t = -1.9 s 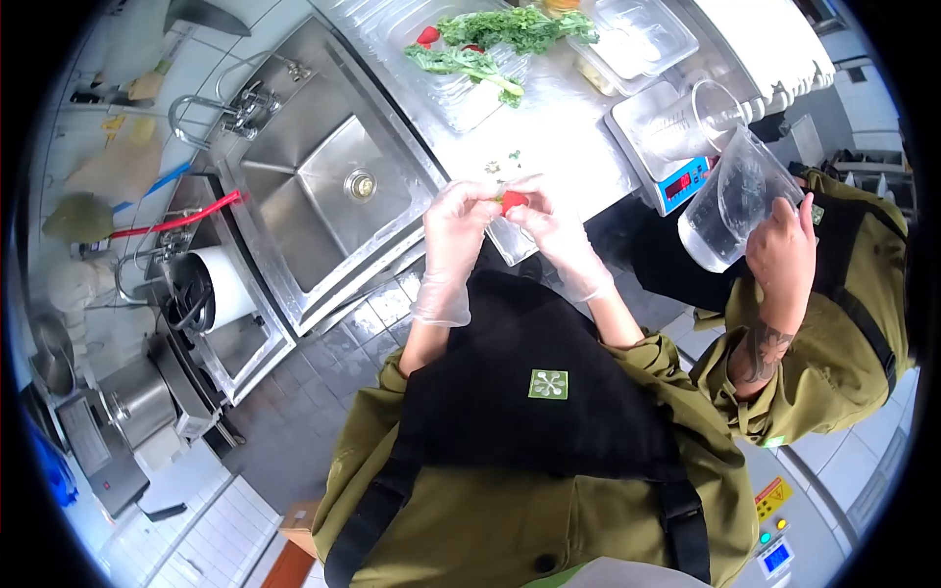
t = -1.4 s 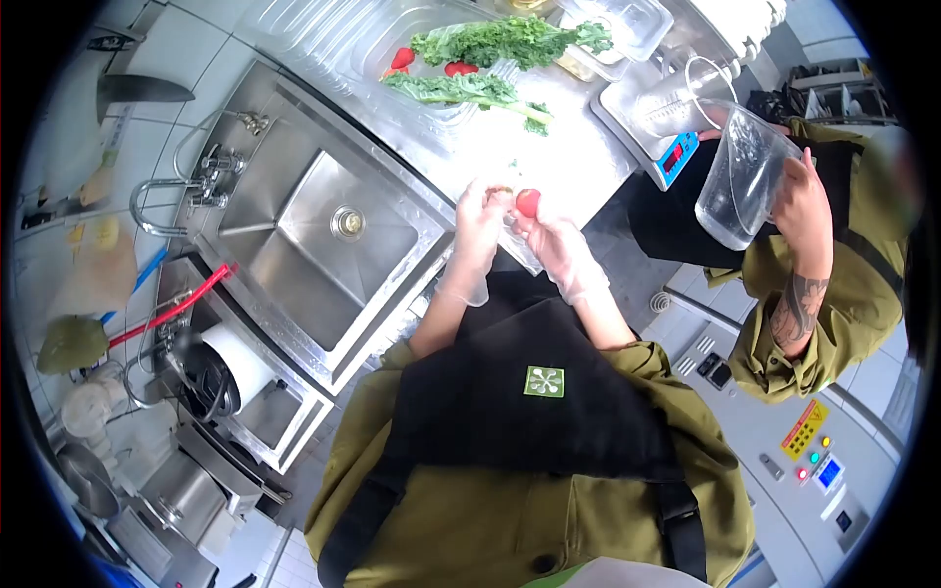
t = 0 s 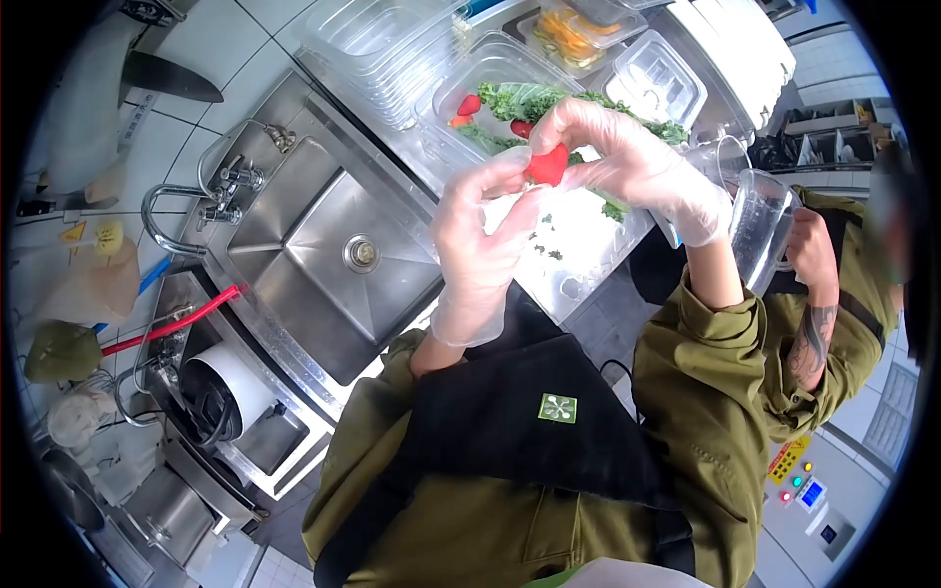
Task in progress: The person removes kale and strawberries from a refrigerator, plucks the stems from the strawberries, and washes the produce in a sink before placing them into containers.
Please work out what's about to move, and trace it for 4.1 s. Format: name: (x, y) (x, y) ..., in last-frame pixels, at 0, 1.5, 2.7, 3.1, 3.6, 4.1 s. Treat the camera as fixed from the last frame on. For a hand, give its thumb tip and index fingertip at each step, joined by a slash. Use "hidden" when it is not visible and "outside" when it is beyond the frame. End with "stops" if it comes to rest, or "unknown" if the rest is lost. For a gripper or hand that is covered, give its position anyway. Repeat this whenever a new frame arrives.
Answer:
red strawberry: (547, 165) (548, 142) stops
bunch of kale leaves: (532, 109) (578, 104) (557, 116) stops
left hand: (528, 185)/(515, 174) (533, 149)/(547, 139) (554, 245)/(554, 243) (559, 249)/(553, 248) (554, 256)/(560, 250) (560, 255)/(559, 251)
right hand: (557, 182)/(545, 149) (589, 145)/(578, 127) (582, 261)/(573, 253) (578, 258)/(566, 261) (575, 247)/(563, 268) (581, 261)/(578, 276)

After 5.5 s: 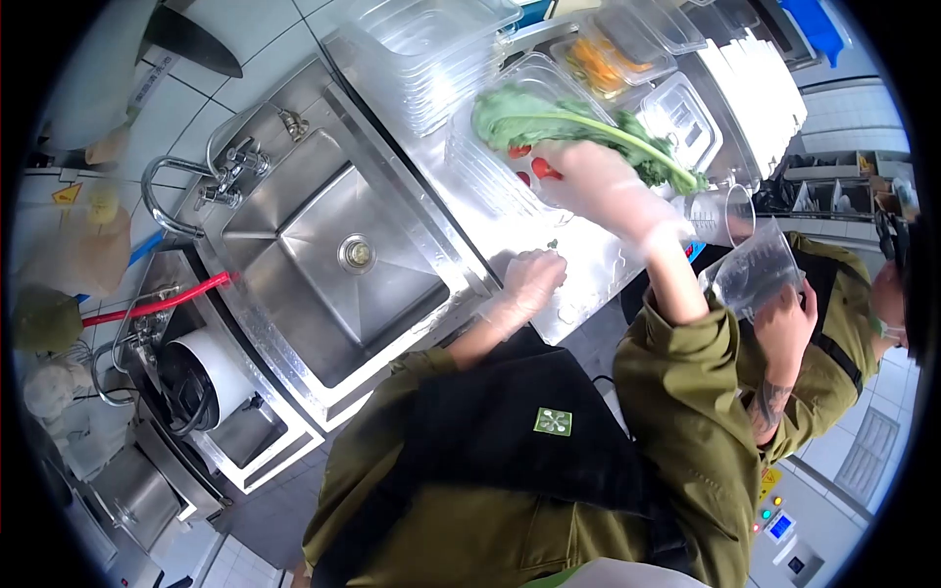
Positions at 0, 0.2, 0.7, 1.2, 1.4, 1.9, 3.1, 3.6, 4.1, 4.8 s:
red strawberry: (543, 168) (554, 206) (562, 185) (636, 152) (628, 163) (565, 184) (557, 179) stops
red strawberry: hidden hidden hidden hidden hidden hidden (616, 217) (589, 265) (570, 290) (580, 292)
bunch of kale leaves: (573, 128) (603, 159) (603, 159) (603, 159) (619, 137) (597, 67) (603, 166) (580, 172) stops
left hand: (565, 275)/(555, 275) (562, 273)/(551, 270) (552, 261)/(542, 262) (570, 152)/(597, 120) (577, 134)/(616, 113) (548, 82)/(561, 60) (550, 154)/(573, 112) (581, 270)/(579, 248) (551, 275)/(554, 276) (562, 288)/(565, 287)
right hand: (552, 189)/(549, 173) (562, 212)/(551, 192) (568, 209)/(552, 172) (645, 167)/(637, 132) (638, 177)/(630, 144) (585, 204)/(576, 182) (604, 238)/(616, 204) (566, 278)/(594, 252) (561, 303)/(571, 278) (568, 304)/(576, 280)

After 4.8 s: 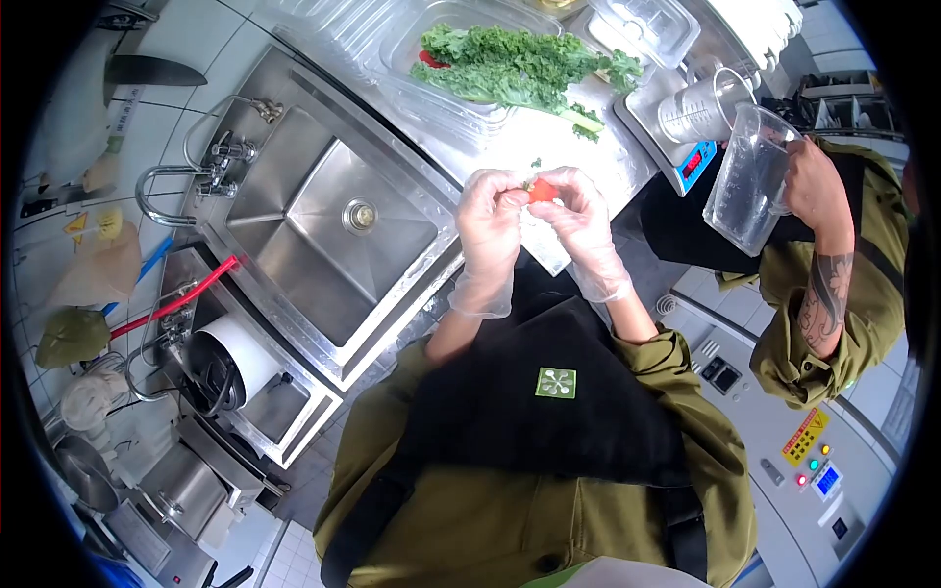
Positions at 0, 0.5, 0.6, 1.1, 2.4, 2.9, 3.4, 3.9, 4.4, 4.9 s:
red strawberry: hidden hidden hidden hidden hidden (413, 85) (344, 298) (302, 303) (290, 260) (309, 215)
red strawberry: (487, 78) (487, 78) (487, 78) (487, 78) (487, 78) (456, 56) (351, 280) (300, 287) (289, 242) (313, 199)
red strawberry: (541, 191) (583, 186) (597, 183) (595, 191) hidden hidden hidden hidden hidden hidden
bunch of kale leaves: (515, 69) (515, 69) (515, 69) (515, 69) (494, 55) outside (474, 67) (459, 85) (468, 87) (468, 87)
clear square plastic container: (465, 59) (465, 59) (465, 59) (465, 59) (461, 53) (428, 47) (318, 253) (281, 269) (281, 234) (308, 194)
small metal tap valve: (269, 110) (269, 110) (269, 110) (269, 110) (269, 110) (269, 110) (269, 110) (269, 110) (261, 118) (250, 122)
left hand: (519, 189)/(520, 186) (533, 191)/(527, 180) (541, 194)/(534, 185) (544, 189)/(545, 184) (415, 59)/(416, 77) (324, 60)/(331, 78) (284, 307)/(296, 319) (260, 309)/(269, 316) (258, 266)/(265, 270) (285, 222)/(288, 223)
right hand: (532, 207)/(536, 179) (592, 189)/(577, 188) (608, 187)/(594, 184) (601, 196)/(593, 193) (504, 73)/(470, 38) outside (474, 72)/(463, 50) (449, 66)/(448, 56) (263, 120)/(285, 112) (266, 123)/(283, 116)

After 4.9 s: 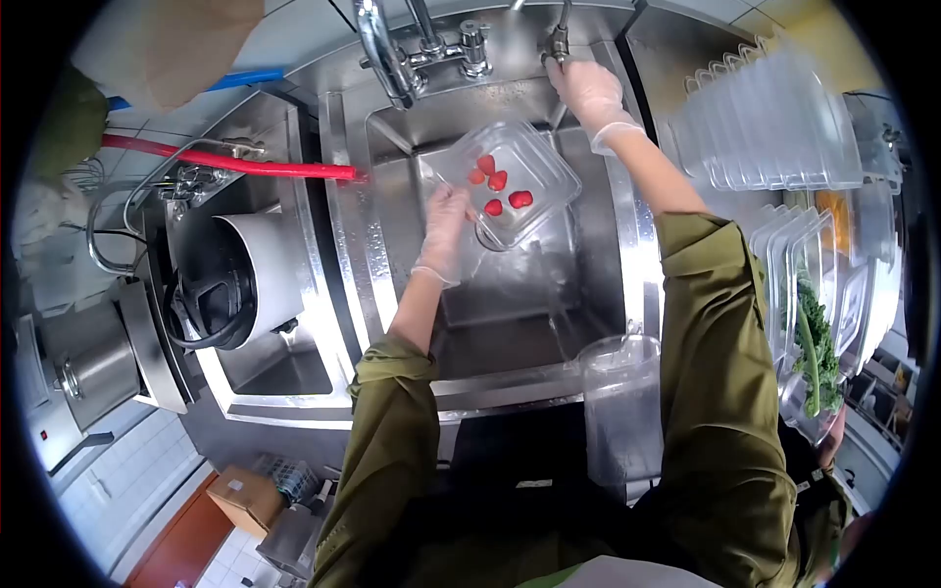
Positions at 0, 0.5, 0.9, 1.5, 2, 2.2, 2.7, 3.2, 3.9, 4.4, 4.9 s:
red strawberry: (494, 207) (482, 194) (456, 192) (435, 188) (460, 213) hidden hidden hidden hidden hidden hidden
red strawberry: (520, 198) (511, 182) (482, 182) (467, 180) (487, 202) hidden hidden hidden hidden hidden hidden
clear square plastic container: (509, 182) (489, 154) (473, 149) (460, 161) (471, 193) (444, 201) (441, 192) stops
left hand: (464, 192)/(468, 197) (444, 171)/(443, 176) (423, 158)/(421, 169) (405, 157)/(391, 160) (459, 190)/(460, 186) (480, 203)/(462, 169) (465, 193)/(457, 184) (464, 188)/(450, 182) (480, 215)/(469, 205) (481, 209)/(467, 200) (480, 207)/(476, 201)
right hand: (553, 68)/(567, 80) (557, 53)/(568, 68) (489, 42)/(504, 29) (487, 134)/(490, 127) (500, 168)/(497, 160) (481, 180)/(478, 163) (474, 168)/(480, 156) (480, 171)/(481, 156) stops

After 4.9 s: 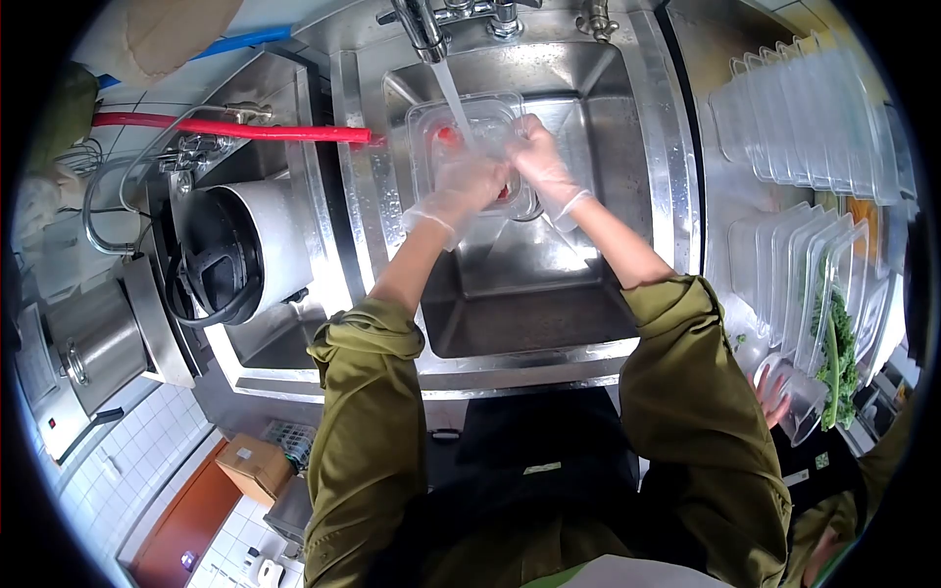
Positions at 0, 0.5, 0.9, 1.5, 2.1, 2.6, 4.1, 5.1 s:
clear square plastic container: (468, 154) (469, 151) (469, 160) (475, 161) (543, 165) (546, 181) (533, 125) (527, 138)
left hand: (506, 175)/(502, 168) (509, 175)/(506, 168) (501, 171)/(492, 165) outside/(555, 1) (563, 169)/(546, 141) (598, 194)/(583, 158) (617, 29)/(610, 36) (541, 168)/(521, 137)
right hand: (508, 141)/(511, 126) (508, 139)/(513, 124) (509, 140)/(514, 130) (526, 161)/(531, 141) (581, 168)/(594, 153) (572, 170)/(596, 157) (591, 143)/(598, 112) (574, 136)/(578, 95)

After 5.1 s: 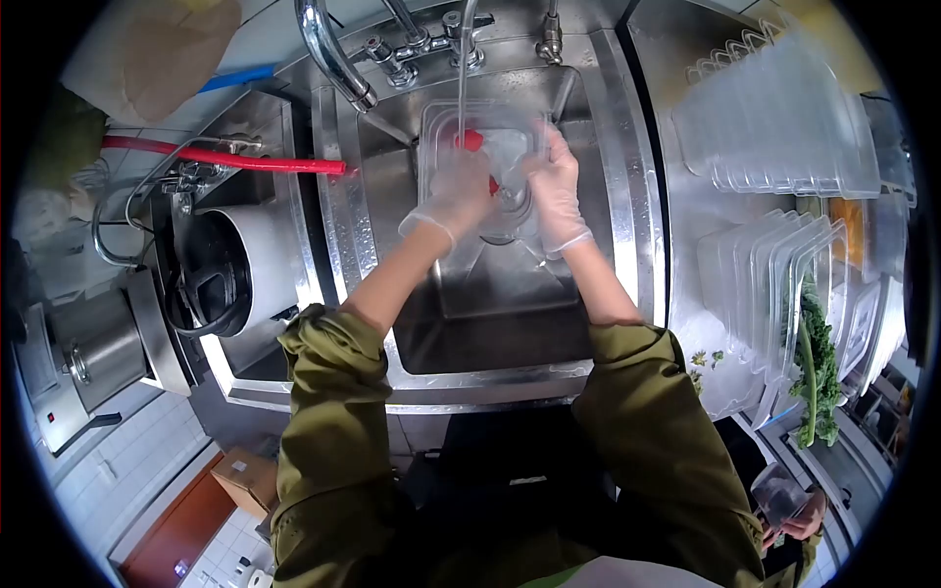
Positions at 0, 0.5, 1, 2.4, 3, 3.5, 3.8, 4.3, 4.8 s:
clear square plastic container: (482, 166) (485, 152) (475, 149) (476, 150) (484, 154) (495, 156) (509, 163) (560, 140) (452, 138)
left hand: (498, 194)/(480, 166) (499, 175)/(490, 159) (511, 185)/(507, 170) (507, 182)/(498, 170) (520, 179)/(515, 184) (527, 181)/(508, 173) (567, 186)/(562, 171) (585, 182)/(582, 167) (488, 162)/(471, 153)
right hand: (528, 162)/(532, 121) (529, 152)/(535, 109) (521, 153)/(524, 115) (518, 165)/(532, 125) (527, 163)/(539, 128) (535, 171)/(547, 133) (532, 173)/(531, 126) (540, 197)/(494, 152) (498, 156)/(500, 133)

